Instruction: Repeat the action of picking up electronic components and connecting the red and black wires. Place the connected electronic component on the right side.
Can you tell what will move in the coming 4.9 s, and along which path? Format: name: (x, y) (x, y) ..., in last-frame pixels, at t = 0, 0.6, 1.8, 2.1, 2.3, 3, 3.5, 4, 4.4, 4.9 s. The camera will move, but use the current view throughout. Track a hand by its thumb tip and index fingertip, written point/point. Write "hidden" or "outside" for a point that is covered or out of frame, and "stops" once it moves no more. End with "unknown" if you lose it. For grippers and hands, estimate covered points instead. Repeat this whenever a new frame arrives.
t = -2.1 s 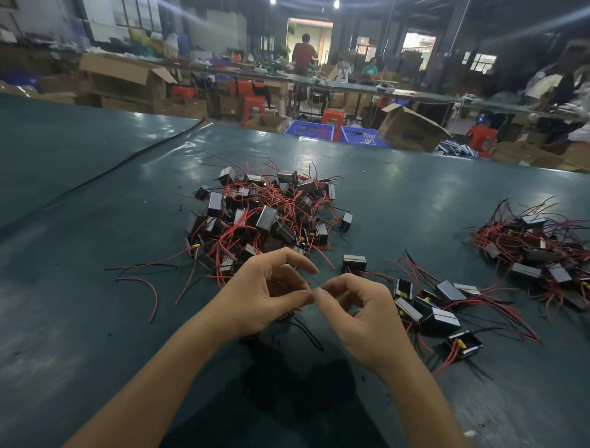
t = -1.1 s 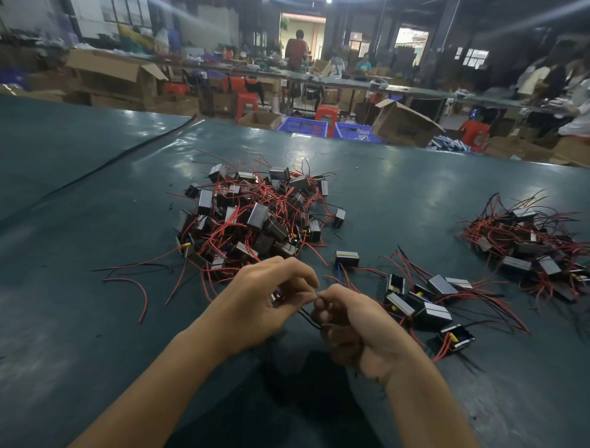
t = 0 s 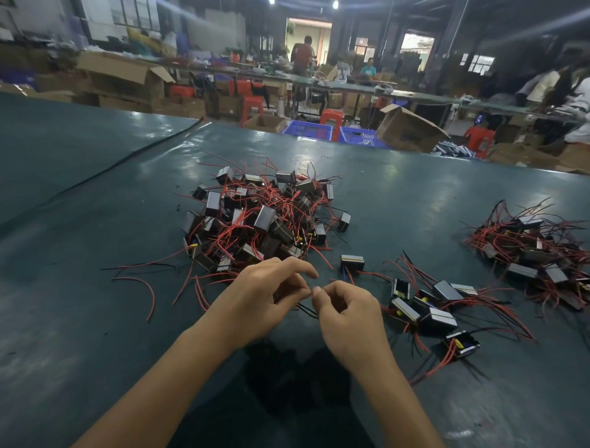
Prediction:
wired pair of black components: (279, 296) (273, 290) (308, 299) (421, 274) (442, 284) (452, 295) stops
small black casing: (402, 289) (402, 289) (402, 289) (402, 289) (402, 289) (393, 280) (388, 275) (369, 231) (371, 241) (371, 241)
black component with wires: (352, 264) (352, 264) (352, 264) (352, 264) (352, 264) (352, 264) (352, 264) (352, 264) (344, 261) (328, 272)
left hand: (309, 290)/(316, 270) (309, 286)/(315, 264) (302, 270)/(305, 249) (290, 264)/(300, 252) (291, 267)/(298, 257) (292, 274)/(300, 266) (293, 276)/(301, 270) (298, 292)/(307, 284) (297, 294)/(305, 286) (272, 260)/(257, 220)
right hand: (312, 287)/(318, 312) (311, 289)/(316, 297) (367, 256)/(357, 266) (484, 256)/(479, 248) (433, 253)/(459, 242) (366, 289)/(380, 270) (361, 290)/(374, 292) (347, 244)/(362, 239) (343, 259)/(342, 247) (328, 260)/(323, 250)

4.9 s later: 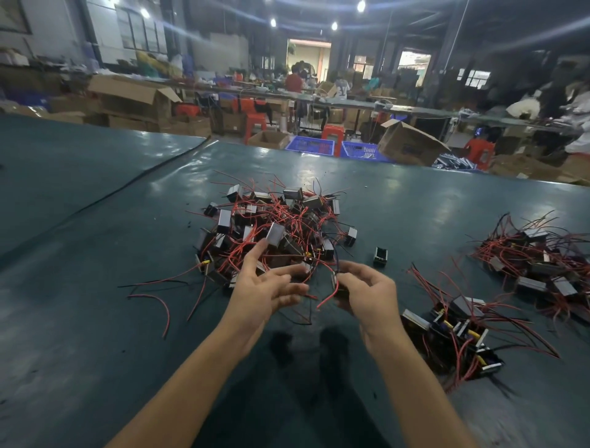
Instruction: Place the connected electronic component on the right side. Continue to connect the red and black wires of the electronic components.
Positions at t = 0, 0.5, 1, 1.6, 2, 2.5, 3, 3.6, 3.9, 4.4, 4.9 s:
black component with wires: (342, 289) (305, 298) (286, 290) (285, 290) (288, 300) (303, 330) (291, 336) (298, 335) (298, 329) (296, 331) (274, 323)
black component with wires: (293, 248) (293, 248) (292, 247) (296, 251) (334, 253) (360, 299) (336, 336) (345, 326) stops
left hand: (284, 276)/(269, 237) (312, 281)/(305, 260) (283, 284)/(298, 274) (285, 277)/(291, 276) (290, 279)/(298, 283) (309, 285)/(307, 312) (306, 284)/(293, 308) (284, 258)/(296, 272) (281, 274)/(287, 260) (269, 272)/(279, 268) (284, 293)/(284, 287)
right hand: (338, 276)/(333, 266) (313, 277)/(309, 278) (299, 253)/(296, 241) (287, 247)/(295, 247) (338, 245)/(339, 253) (336, 292)/(347, 287) (341, 309)/(334, 294) (358, 301)/(368, 269) (361, 291)/(375, 271) (362, 285)/(357, 288) (371, 282)/(358, 282)

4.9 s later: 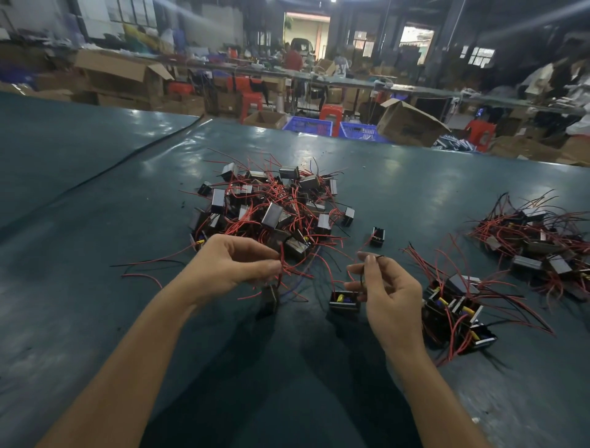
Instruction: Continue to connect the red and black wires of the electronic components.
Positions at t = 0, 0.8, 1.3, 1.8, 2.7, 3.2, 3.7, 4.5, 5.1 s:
black component with wires: (269, 297) (325, 307) (291, 301) (304, 304) hidden hidden hidden hidden hidden
black component with wires: (344, 301) (346, 313) (331, 312) (332, 307) (317, 323) (317, 328) (312, 332) (319, 328) (318, 337)
left hand: (280, 270)/(280, 264) (320, 315)/(328, 309) (304, 262)/(302, 264) (313, 264)/(310, 268) (319, 272)/(329, 270) (328, 281)/(334, 283) (325, 283)/(329, 286) (324, 284)/(336, 279) (333, 289)/(331, 289)
right hand: (368, 259)/(354, 259) (351, 269)/(349, 268) (354, 263)/(348, 267) (336, 267)/(330, 263) (326, 274)/(323, 267) (328, 273)/(324, 263) (327, 275)/(326, 262) (321, 281)/(321, 275) (332, 273)/(334, 264)

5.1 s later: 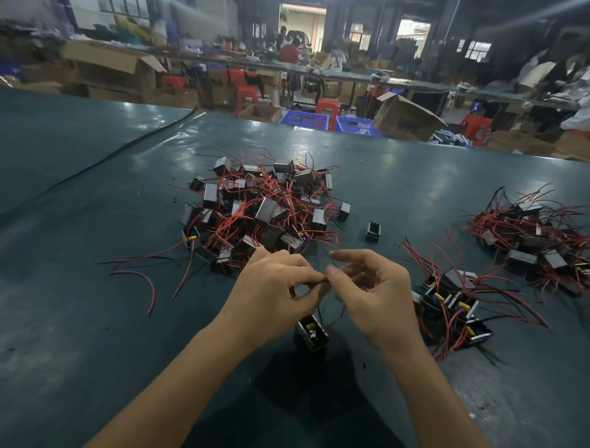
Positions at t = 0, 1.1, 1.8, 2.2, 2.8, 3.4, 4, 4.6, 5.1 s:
black component with wires: (313, 333) (312, 321) (302, 327) (301, 327) (295, 323) (289, 345) (291, 334) (293, 333) (296, 333)
left hand: (328, 284)/(326, 284) (322, 282)/(319, 280) (315, 280)/(316, 283) (316, 283)/(311, 283) (308, 273)/(312, 273) (314, 290)/(313, 289) (312, 275)/(312, 274) stops
right hand: (326, 268)/(329, 258) (326, 267)/(323, 260) (320, 278)/(318, 273) (321, 275)/(323, 295) (317, 274)/(315, 273) (317, 273)/(321, 295) (321, 272)/(320, 267) (318, 272)/(316, 293) (312, 279)/(314, 277)

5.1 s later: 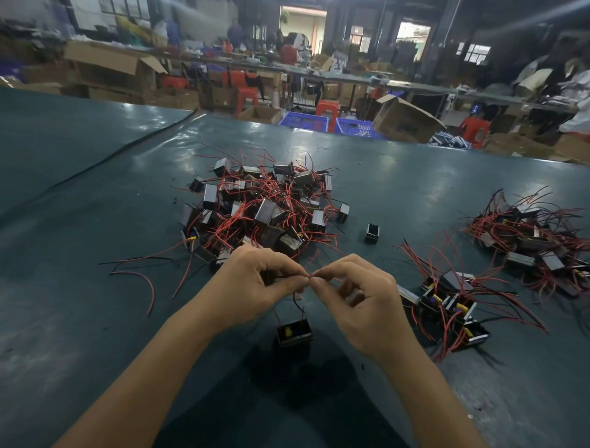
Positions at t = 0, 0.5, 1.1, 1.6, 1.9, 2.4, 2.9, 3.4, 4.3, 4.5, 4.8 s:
black component with wires: hidden hidden hidden (276, 298) (270, 301) (269, 304) (267, 302) (271, 312) (271, 322) stops
black component with wires: (294, 333) (293, 332) (291, 334) (298, 319) (321, 302) (315, 315) (323, 310) (323, 313) (328, 341) stops
left hand: (310, 280)/(310, 278) (314, 285)/(313, 282) (316, 277)/(312, 276) (304, 261)/(306, 261) (300, 257)/(298, 260) (299, 258)/(300, 268) (293, 260)/(299, 258) (305, 260)/(301, 243) (312, 260)/(312, 256) (312, 258)/(311, 257) (313, 263)/(315, 263)
right hand: (310, 280)/(312, 278) (315, 278)/(315, 291) (322, 268)/(319, 281) (295, 289)/(292, 285) (318, 272)/(320, 277) (312, 280)/(310, 295) (323, 272)/(332, 251) (319, 266)/(320, 288) (322, 263)/(311, 270) stops

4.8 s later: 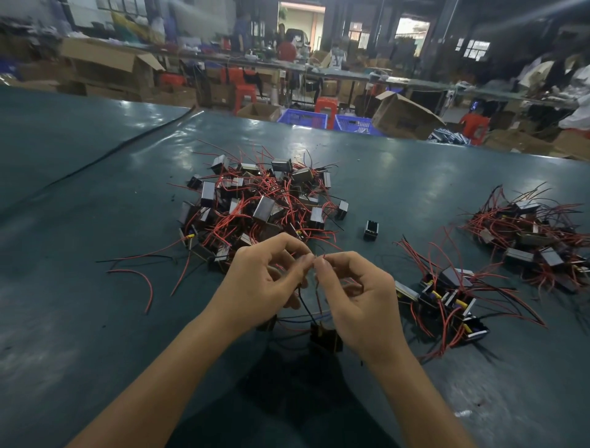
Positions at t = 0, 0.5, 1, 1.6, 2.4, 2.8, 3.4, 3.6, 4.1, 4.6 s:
left hand: (312, 260)/(313, 260) (314, 262)/(314, 249) (318, 260)/(322, 254) (319, 268)/(321, 277) (312, 263)/(314, 272) (315, 268)/(318, 271) (324, 275)/(323, 270) (320, 278)/(326, 276) (320, 275)/(325, 276) (307, 260)/(316, 263)
right hand: (316, 260)/(311, 263) (316, 260)/(314, 257) (321, 258)/(330, 248) (327, 258)/(330, 247) (312, 263)/(313, 259) (320, 261)/(320, 258) (321, 264)/(325, 254) (320, 264)/(324, 259) (327, 262)/(320, 266) (320, 258)/(321, 264)

